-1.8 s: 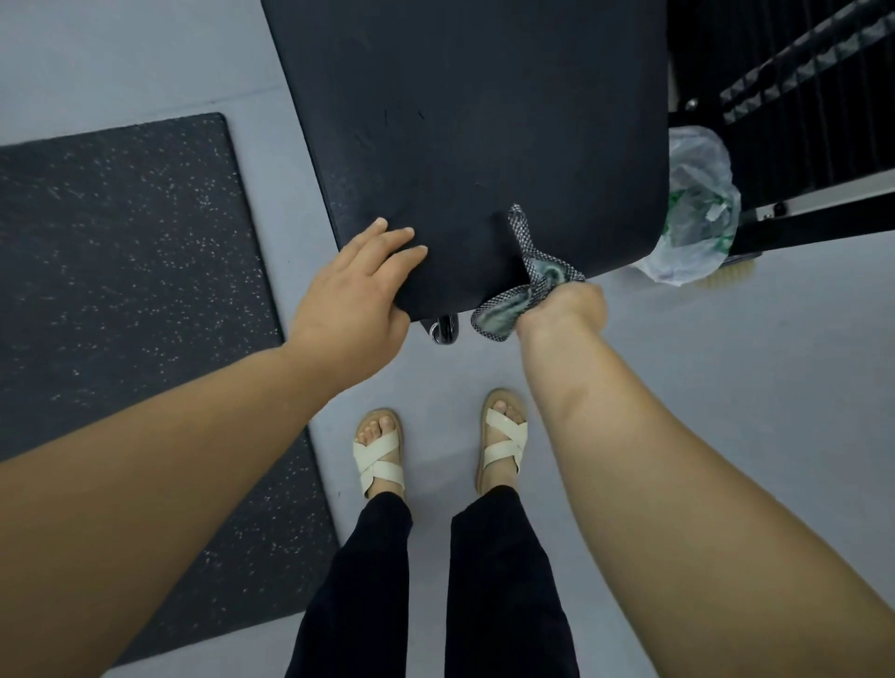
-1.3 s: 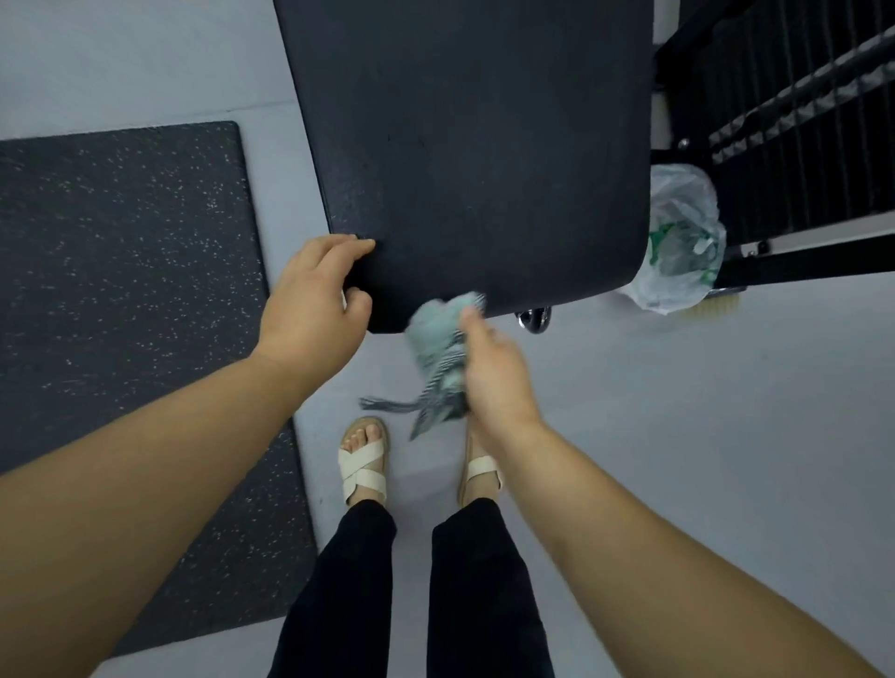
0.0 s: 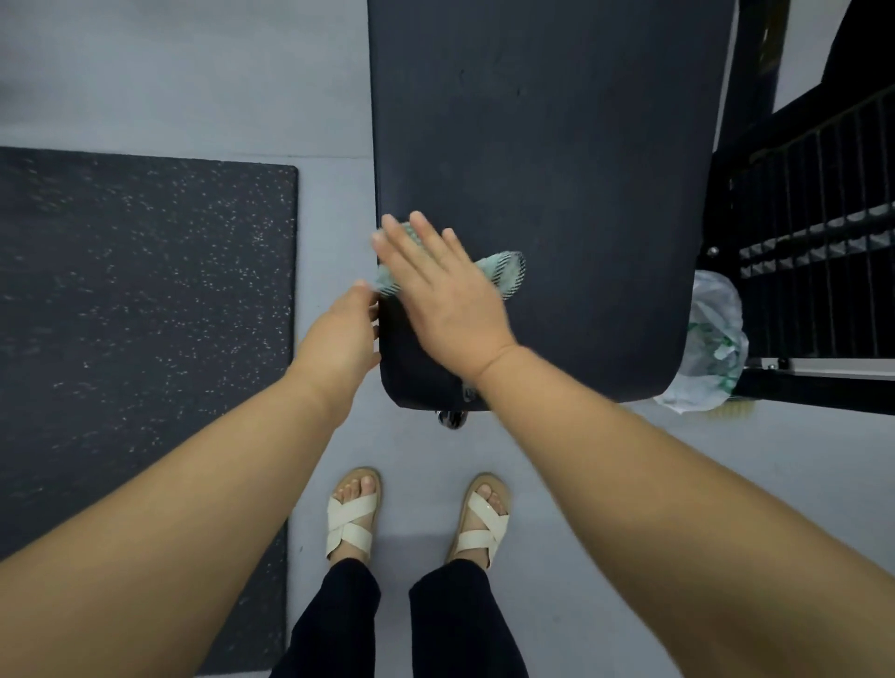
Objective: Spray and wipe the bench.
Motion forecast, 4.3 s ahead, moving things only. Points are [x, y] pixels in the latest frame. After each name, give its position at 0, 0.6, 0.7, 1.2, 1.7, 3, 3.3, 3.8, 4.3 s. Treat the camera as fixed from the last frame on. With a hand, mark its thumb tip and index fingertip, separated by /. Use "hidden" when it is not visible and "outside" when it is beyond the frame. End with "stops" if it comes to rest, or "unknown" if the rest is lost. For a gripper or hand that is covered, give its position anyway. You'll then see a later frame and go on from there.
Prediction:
light green cloth with checkered trim: [441, 268] [400, 250] [465, 232] [530, 184] [684, 130] outside outside outside outside
left hand: [368, 286]/[400, 298] [357, 252]/[380, 260] [369, 246]/[380, 258] [393, 176]/[386, 200] [385, 121]/[366, 143] outside outside outside outside
right hand: [412, 282]/[387, 237] [362, 260]/[339, 214] [453, 252]/[426, 210] [482, 170]/[517, 123] [671, 149]/[687, 97] outside outside outside outside

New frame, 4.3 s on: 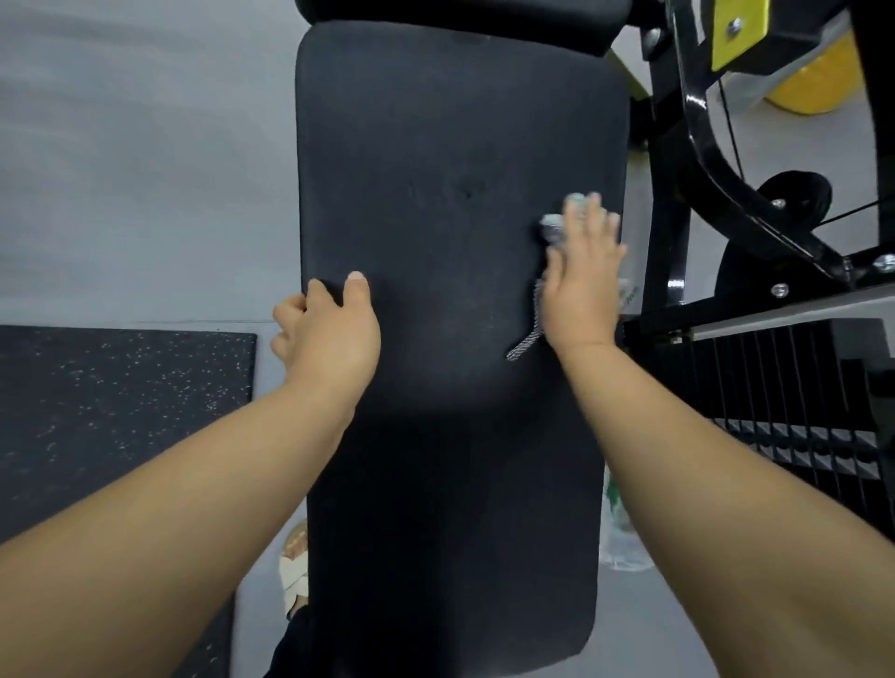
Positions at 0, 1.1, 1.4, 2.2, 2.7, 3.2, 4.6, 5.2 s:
light green cloth with checkered trim: [576, 259] [357, 214] [501, 189] [592, 157] [536, 87] [438, 75] [338, 340] [333, 304]
left hand: [340, 274]/[325, 290] [259, 254]/[281, 271] [291, 172]/[306, 194] [338, 62]/[304, 128] [346, 150]/[320, 129] [349, 147]/[305, 129] [274, 317]/[288, 315] [268, 304]/[296, 307]
right hand: [555, 251]/[571, 198] [314, 230]/[319, 177] [476, 189]/[486, 137] [573, 118]/[614, 88] [510, 81]/[516, 34] [410, 84]/[405, 31] [315, 369]/[285, 327] [304, 316]/[289, 269]

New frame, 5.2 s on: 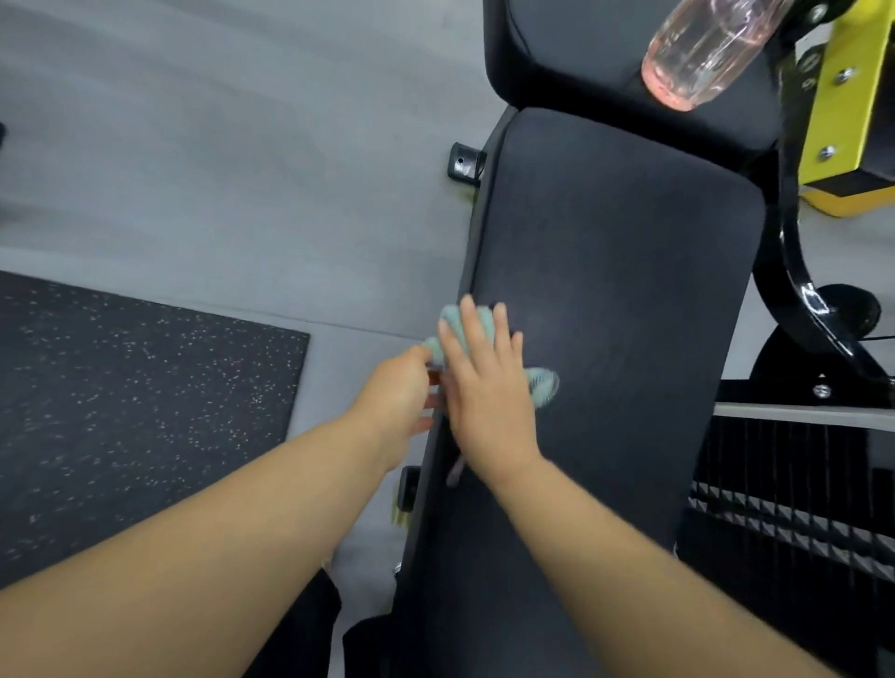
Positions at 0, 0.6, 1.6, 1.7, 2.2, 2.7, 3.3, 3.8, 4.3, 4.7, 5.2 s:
light green cloth with checkered trim: [482, 361] [499, 288] [610, 466] [649, 463] [633, 496] [514, 612] [485, 642] outside [584, 669] [466, 589] [479, 530]
left hand: [434, 354]/[460, 362] [431, 348]/[443, 354] [502, 497]/[473, 451] [509, 510]/[476, 455] [472, 550]/[435, 500] [448, 615]/[426, 566] [425, 652]/[409, 600] outside [426, 664]/[426, 635] [454, 565]/[450, 562] [473, 488]/[459, 465]
right hand: [455, 367]/[445, 319] [476, 289]/[473, 240] [583, 465]/[596, 418] [630, 440]/[662, 407] [605, 485]/[619, 442] [493, 635]/[483, 586] [457, 649]/[462, 610] outside [578, 656]/[617, 642] [442, 599]/[443, 551] [445, 541]/[454, 491]

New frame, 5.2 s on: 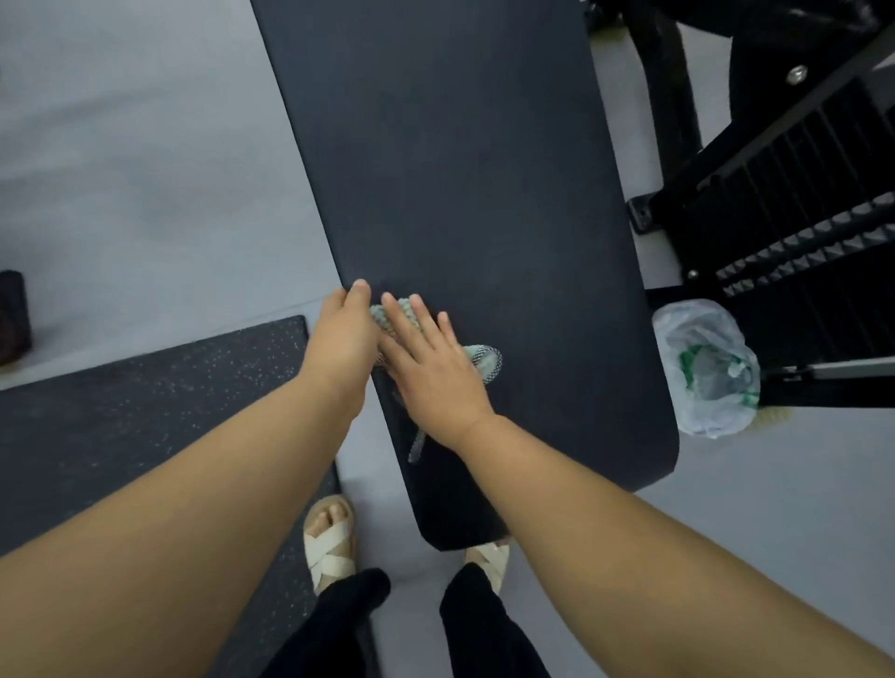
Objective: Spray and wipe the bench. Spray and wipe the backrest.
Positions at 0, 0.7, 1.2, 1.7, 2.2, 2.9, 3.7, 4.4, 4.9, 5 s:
light green cloth with checkered trim: [422, 343] [449, 155] [408, 5] outside outside outside stops
left hand: [358, 282]/[362, 285] [279, 71]/[291, 88] outside outside outside outside outside outside outside outside
right hand: [399, 366]/[378, 315] [441, 159]/[462, 109] [391, 16]/outside outside outside outside outside outside outside outside

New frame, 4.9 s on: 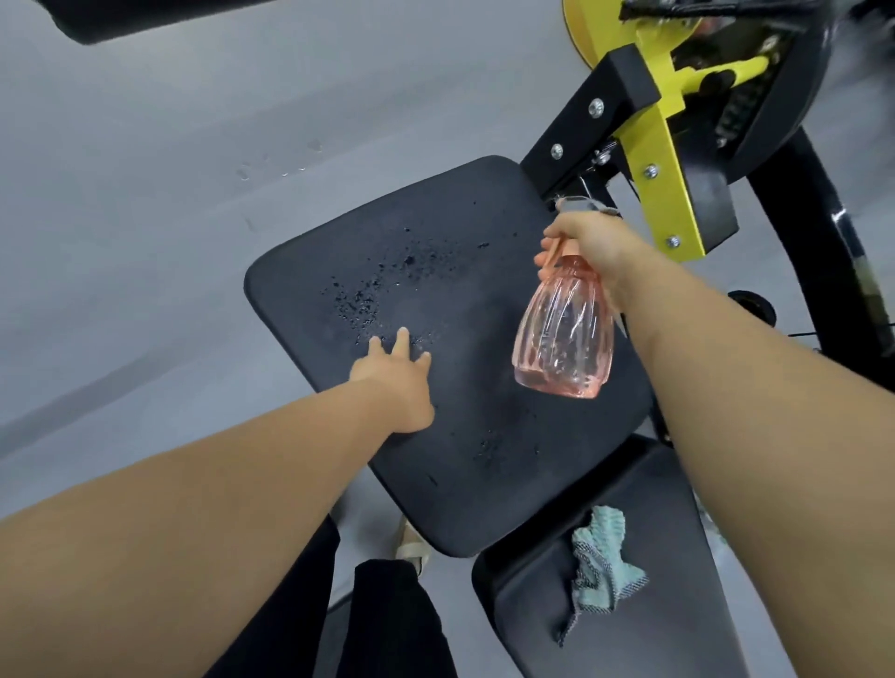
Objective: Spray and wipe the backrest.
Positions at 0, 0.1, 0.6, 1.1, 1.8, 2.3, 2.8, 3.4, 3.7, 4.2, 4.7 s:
light green cloth with checkered trim: [604, 563] [604, 563] [604, 563] [604, 563] [604, 563] [604, 563] [604, 563] [604, 563] [604, 563] [638, 593] [636, 592]
pink transparent spray bottle: [566, 316] [562, 315] [564, 512] [575, 612] [563, 566] [514, 525] [469, 643] [661, 619] [727, 584] [723, 514] [723, 515]
left hand: [427, 397]/[428, 344] [413, 399]/[429, 343] [420, 384]/[421, 348] [420, 455]/[429, 417] [425, 520]/[416, 452] [407, 509]/[410, 461] [373, 505]/[385, 463] outside/[637, 573] [693, 629]/[718, 535] [630, 608]/[635, 524] [622, 580]/[624, 545]
right hand: [545, 236]/[543, 244] [538, 237]/[538, 241] [545, 416]/[538, 415] [563, 500]/[557, 477] [535, 483]/[530, 482] [481, 442]/[479, 435] [447, 545]/[447, 545] [759, 596]/[733, 563] [709, 630]/[733, 561] [695, 529]/[737, 526] [695, 536]/[743, 530]

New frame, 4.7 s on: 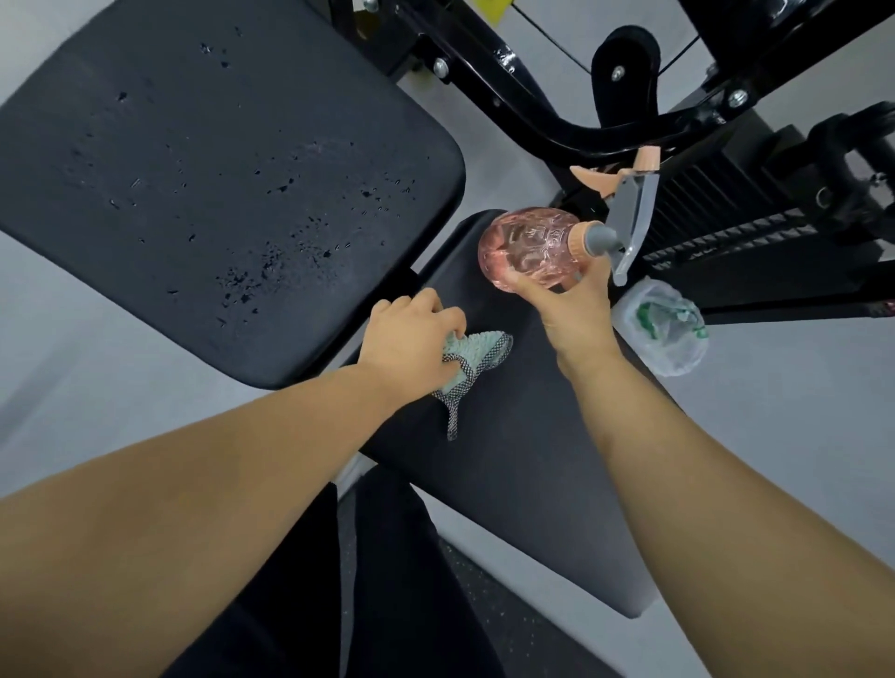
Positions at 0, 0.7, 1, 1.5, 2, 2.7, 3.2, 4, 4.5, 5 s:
light green cloth with checkered trim: [466, 356] [372, 281] [317, 273] [237, 271] [299, 235] [219, 262] [234, 197] [141, 266] [109, 253] [93, 200]
left hand: [462, 355]/[463, 322] [386, 305]/[367, 276] [310, 272]/[323, 272] [228, 244]/[220, 257] [172, 337]/[178, 304] [149, 348]/[160, 285] [107, 320]/[119, 266] [80, 304]/[65, 250] [40, 263]/[31, 227] outside
right hand: [505, 274]/[551, 246] [372, 278]/[387, 265] [348, 270]/[350, 230] [270, 275]/[265, 211] [309, 245]/[323, 205] [235, 265]/[242, 247] [248, 203]/[259, 175] [147, 280]/[139, 274] [112, 277]/[95, 268] [94, 228]/[83, 199]

